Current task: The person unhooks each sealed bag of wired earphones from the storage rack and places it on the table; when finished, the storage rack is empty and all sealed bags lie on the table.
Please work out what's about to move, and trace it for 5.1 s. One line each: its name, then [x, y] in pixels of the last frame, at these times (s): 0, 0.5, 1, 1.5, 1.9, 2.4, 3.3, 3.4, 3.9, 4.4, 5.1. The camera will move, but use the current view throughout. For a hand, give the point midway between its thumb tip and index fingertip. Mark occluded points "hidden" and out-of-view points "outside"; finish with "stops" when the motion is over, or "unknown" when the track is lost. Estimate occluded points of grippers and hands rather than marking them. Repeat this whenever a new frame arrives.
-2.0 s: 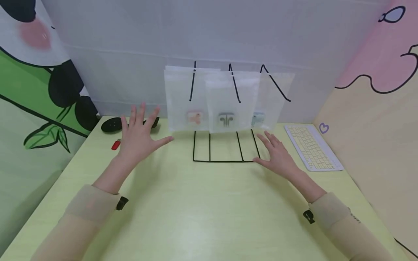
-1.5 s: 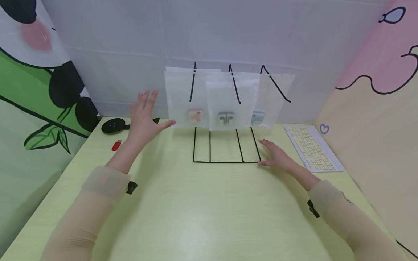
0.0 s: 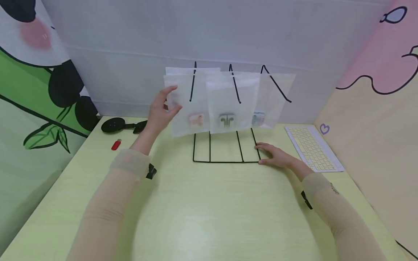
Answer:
white bag with pink earphones: [189, 104] [188, 105] [187, 108] [187, 113] [187, 117] [186, 125] [179, 139] [177, 140] [167, 143] [154, 152] [156, 150]
left hand: [173, 97] [174, 100] [175, 104] [175, 110] [175, 114] [172, 121] [164, 132] [162, 133] [147, 132] [135, 133] [142, 131]

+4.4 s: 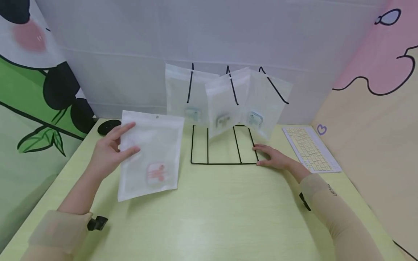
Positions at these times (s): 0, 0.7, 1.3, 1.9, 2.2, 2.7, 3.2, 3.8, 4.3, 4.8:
white bag with pink earphones: [151, 154] [154, 153] [157, 156] [160, 159] stops
left hand: [132, 136] [140, 133] [144, 139] [147, 149] [148, 151] [146, 150] [148, 141] [159, 120] [164, 101] [168, 99]

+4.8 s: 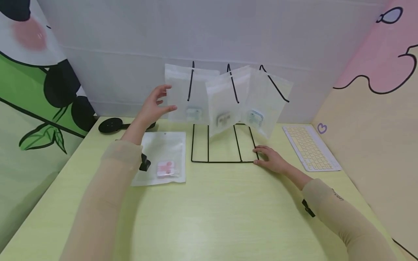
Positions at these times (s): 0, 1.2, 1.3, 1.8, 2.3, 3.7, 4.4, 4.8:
white bag with blue earphones: [187, 94] [188, 101] [188, 101] [188, 105] [187, 110] [182, 131] [182, 136] [180, 139]
left hand: [169, 97] [178, 101] [178, 102] [178, 102] [177, 107] [172, 124] [169, 133] [166, 138]

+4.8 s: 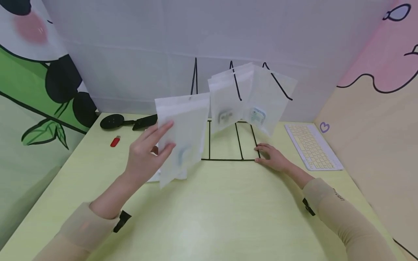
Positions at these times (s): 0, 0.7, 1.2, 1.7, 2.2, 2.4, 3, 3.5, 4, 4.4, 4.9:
white bag with blue earphones: [182, 136] [167, 141] [147, 145] hidden hidden [93, 169] [85, 196] [91, 193] [97, 190] [95, 188] [92, 186]
left hand: [168, 135] [149, 137] [125, 142] [91, 143] [70, 152] [66, 157] [70, 174] [75, 176] [81, 177] [79, 177] [82, 166]

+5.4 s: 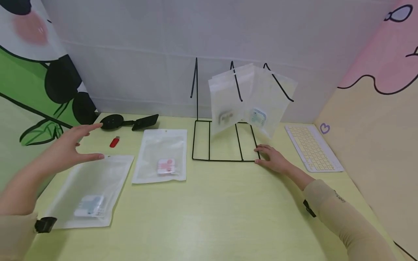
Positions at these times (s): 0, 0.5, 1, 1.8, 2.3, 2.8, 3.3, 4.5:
white bag with black earphones: [231, 99] [231, 99] [231, 99] [231, 99] [232, 99] [232, 101] [233, 105] [231, 111]
left hand: [99, 141] [139, 134] [183, 123] [213, 112] [222, 110] [225, 106] [224, 108] [221, 115]

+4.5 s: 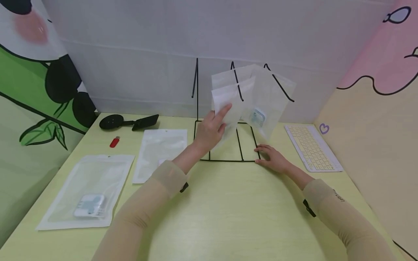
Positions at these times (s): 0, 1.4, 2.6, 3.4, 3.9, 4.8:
white bag with black earphones: [231, 112] [231, 127] [205, 155] [176, 183] [161, 199] [156, 228]
left hand: [222, 115] [219, 131] [192, 152] [162, 169] [150, 183] [145, 209]

